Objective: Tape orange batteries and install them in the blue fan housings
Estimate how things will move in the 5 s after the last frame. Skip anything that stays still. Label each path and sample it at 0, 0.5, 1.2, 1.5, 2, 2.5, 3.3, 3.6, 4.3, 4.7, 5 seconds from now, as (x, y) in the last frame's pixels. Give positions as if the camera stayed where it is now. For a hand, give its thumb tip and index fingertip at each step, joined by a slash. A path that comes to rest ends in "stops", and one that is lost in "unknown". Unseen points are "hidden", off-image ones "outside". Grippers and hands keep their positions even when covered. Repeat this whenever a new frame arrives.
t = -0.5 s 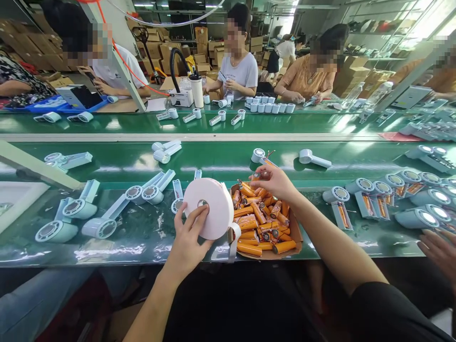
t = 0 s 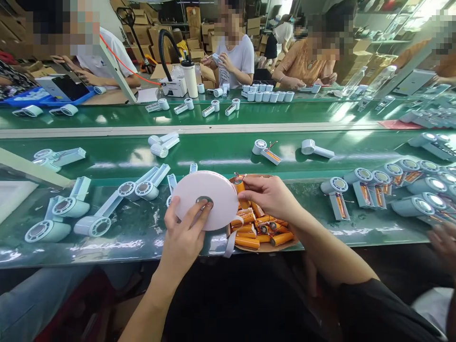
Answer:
white tape roll: (205, 200) (231, 206) (265, 218) (270, 211) (271, 215) stops
light blue fan housing: (193, 168) (193, 168) (193, 168) (193, 168) (218, 170) (238, 166) (246, 166) (245, 165) (251, 166) stops
orange battery: (241, 186) (287, 177) (324, 175) (327, 170) (334, 174) (262, 143) (254, 157) (251, 159) (257, 164) hidden hidden
left hand: (196, 224)/(212, 205) (253, 228)/(242, 203) (270, 246)/(274, 221) (265, 243)/(260, 206) (211, 183)/(213, 176) (226, 169)/(230, 170) (235, 169)/(238, 170) (239, 161)/(241, 161) (245, 155)/(248, 155) (248, 156)/(250, 156) (251, 158)/(253, 157)
right hand: (237, 195)/(236, 190) (287, 176)/(294, 163) (323, 176)/(340, 175) (328, 173)/(351, 168) (325, 179)/(346, 173) (249, 154)/(254, 144) (247, 165)/(247, 157) (247, 170)/(244, 166) (252, 161)/(248, 164) (248, 168)/(246, 167) (249, 167)/(251, 167)

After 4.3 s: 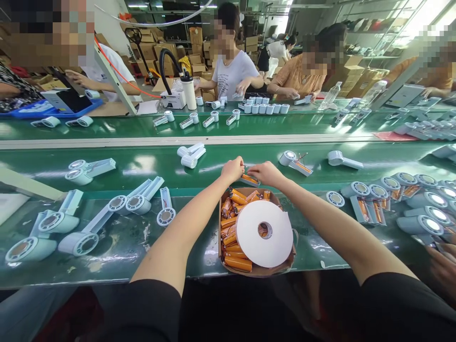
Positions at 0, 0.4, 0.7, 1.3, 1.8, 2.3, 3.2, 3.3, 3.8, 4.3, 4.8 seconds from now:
white tape roll: (264, 233) (264, 233) (264, 233) (264, 233) (264, 233) (256, 231) (173, 219) (185, 225) (208, 232) (205, 229) (245, 229)
light blue fan housing: (246, 179) (246, 176) (248, 177) (255, 178) (258, 170) (265, 182) stops
orange battery: (249, 179) hidden hidden hidden hidden (273, 186) stops
orange battery: hidden hidden hidden hidden hidden hidden (238, 197) (238, 198) (240, 206) (256, 212) (308, 196)
left hand: (240, 167)/(243, 167) (244, 168)/(246, 167) (246, 169)/(248, 169) (251, 169)/(254, 168) (254, 170)/(256, 168) (245, 257)/(263, 238) (185, 248)/(169, 226) (190, 249)/(184, 228) (195, 253)/(214, 239) (198, 254)/(216, 239) (234, 266)/(247, 232)
right hand: (247, 173)/(244, 176) (244, 180)/(242, 179) (245, 179)/(247, 179) (251, 182)/(249, 180) (256, 180)/(256, 181) (271, 169)/(269, 168) (239, 207)/(232, 202) (243, 199)/(239, 189) (236, 222)/(233, 208) (252, 220)/(254, 198) (308, 194)/(323, 186)

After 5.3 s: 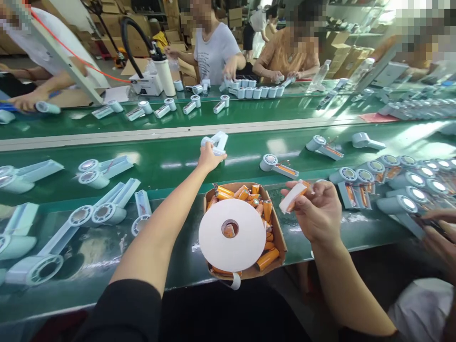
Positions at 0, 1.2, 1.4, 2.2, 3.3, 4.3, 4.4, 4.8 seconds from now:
light blue fan housing: (218, 146) (234, 172) (236, 171) (243, 170) (243, 168) (253, 168) (254, 168) (259, 167)
orange battery: (295, 197) (246, 166) (246, 166) (252, 161) (248, 166) hidden hidden hidden
left hand: (225, 156)/(214, 148) (225, 172)/(229, 172) (228, 172)/(230, 172) (235, 168)/(237, 169) (243, 163)/(245, 163) (254, 164)/(255, 164) (255, 163)/(256, 164) (257, 162)/(259, 163)
right hand: (294, 196)/(312, 193) (241, 168)/(243, 156) (242, 167)/(251, 161) (248, 162)/(249, 154) (247, 169)/(245, 169) (262, 167)/(258, 169) (260, 170)/(256, 169) (267, 166)/(263, 166)

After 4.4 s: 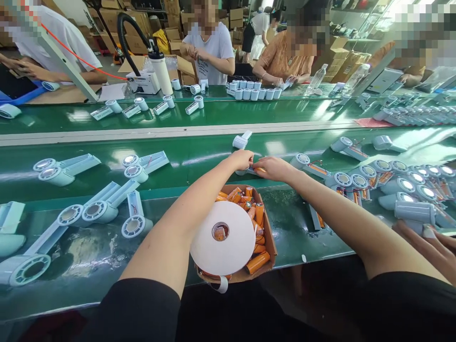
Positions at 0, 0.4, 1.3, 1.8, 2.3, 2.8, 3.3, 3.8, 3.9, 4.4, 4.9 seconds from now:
light blue fan housing: (309, 165) (309, 165) (309, 162) (328, 158) stops
light blue fan housing: (248, 170) (253, 169) (253, 160) (266, 161) stops
orange battery: hidden hidden (262, 156) (277, 157) stops
light blue fan housing: (242, 141) (242, 141) (242, 141) (252, 136) (214, 149) (153, 213) (137, 228) stops
pair of light blue fan housings: (144, 165) (144, 165) (144, 165) (164, 161) (152, 199) (86, 251) (96, 237) stops
light blue fan housing: (64, 170) (64, 170) (64, 170) (64, 170) (64, 170) (64, 170) (64, 170) (155, 180) (176, 182) (158, 230) (154, 236)
light blue fan housing: (47, 163) (47, 163) (47, 163) (47, 163) (47, 163) (47, 163) (47, 163) (166, 184) (190, 188) (200, 164) (209, 161)
left hand: (249, 165)/(250, 166) (252, 165)/(254, 165) (254, 157)/(254, 156) (178, 165)/(170, 150) (173, 201)/(170, 186) (145, 223)/(135, 222) (130, 199)/(130, 180) unknown
right hand: (254, 172)/(250, 171) (261, 168)/(258, 168) (304, 169)/(296, 159) (250, 149)/(247, 137) (225, 151)/(220, 141) (167, 227)/(155, 214) (138, 263)/(130, 243) (282, 289)/(277, 279) (276, 289)/(267, 280) (293, 282)/(277, 277) (305, 280)/(291, 277)

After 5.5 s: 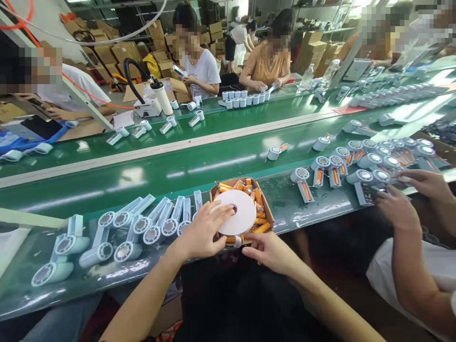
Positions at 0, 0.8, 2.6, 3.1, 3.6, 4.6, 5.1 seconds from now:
white tape roll: (234, 212) (214, 222) (235, 207) stops
light blue fan housing: (185, 220) (185, 220) (186, 225) (182, 217) (211, 174) (220, 171) (223, 169)
orange battery: hidden (256, 214) (295, 219) hidden hidden (223, 166) hidden
left hand: (222, 229)/(230, 208) (208, 240)/(215, 222) (194, 235)/(188, 220) (200, 231)/(192, 223) (206, 178)/(210, 180) (218, 166)/(220, 168) (226, 165)/(223, 163)
right hand: (240, 247)/(242, 249) (259, 215)/(255, 214) (301, 218)/(313, 206) unknown

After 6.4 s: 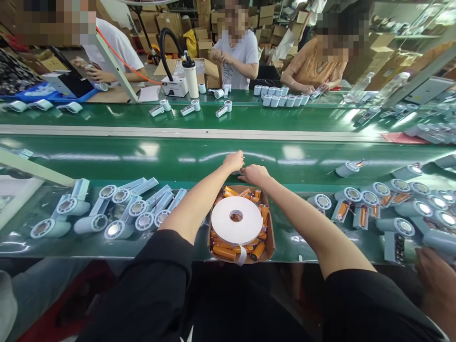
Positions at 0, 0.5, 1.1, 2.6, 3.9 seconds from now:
white tape roll: (237, 219) (234, 220) (191, 218) (212, 232) (221, 229)
light blue fan housing: (242, 171) (247, 181) stops
orange battery: hidden hidden hidden (237, 221) (322, 243)
left hand: (243, 160)/(244, 159) (218, 238)/(233, 224) (178, 238)/(184, 223) (190, 252)/(213, 241) (195, 218)/(198, 212)
right hand: (239, 177)/(241, 174) (267, 219)/(260, 216) (204, 280)/(209, 270) (241, 239)/(233, 216) (317, 241)/(332, 234)

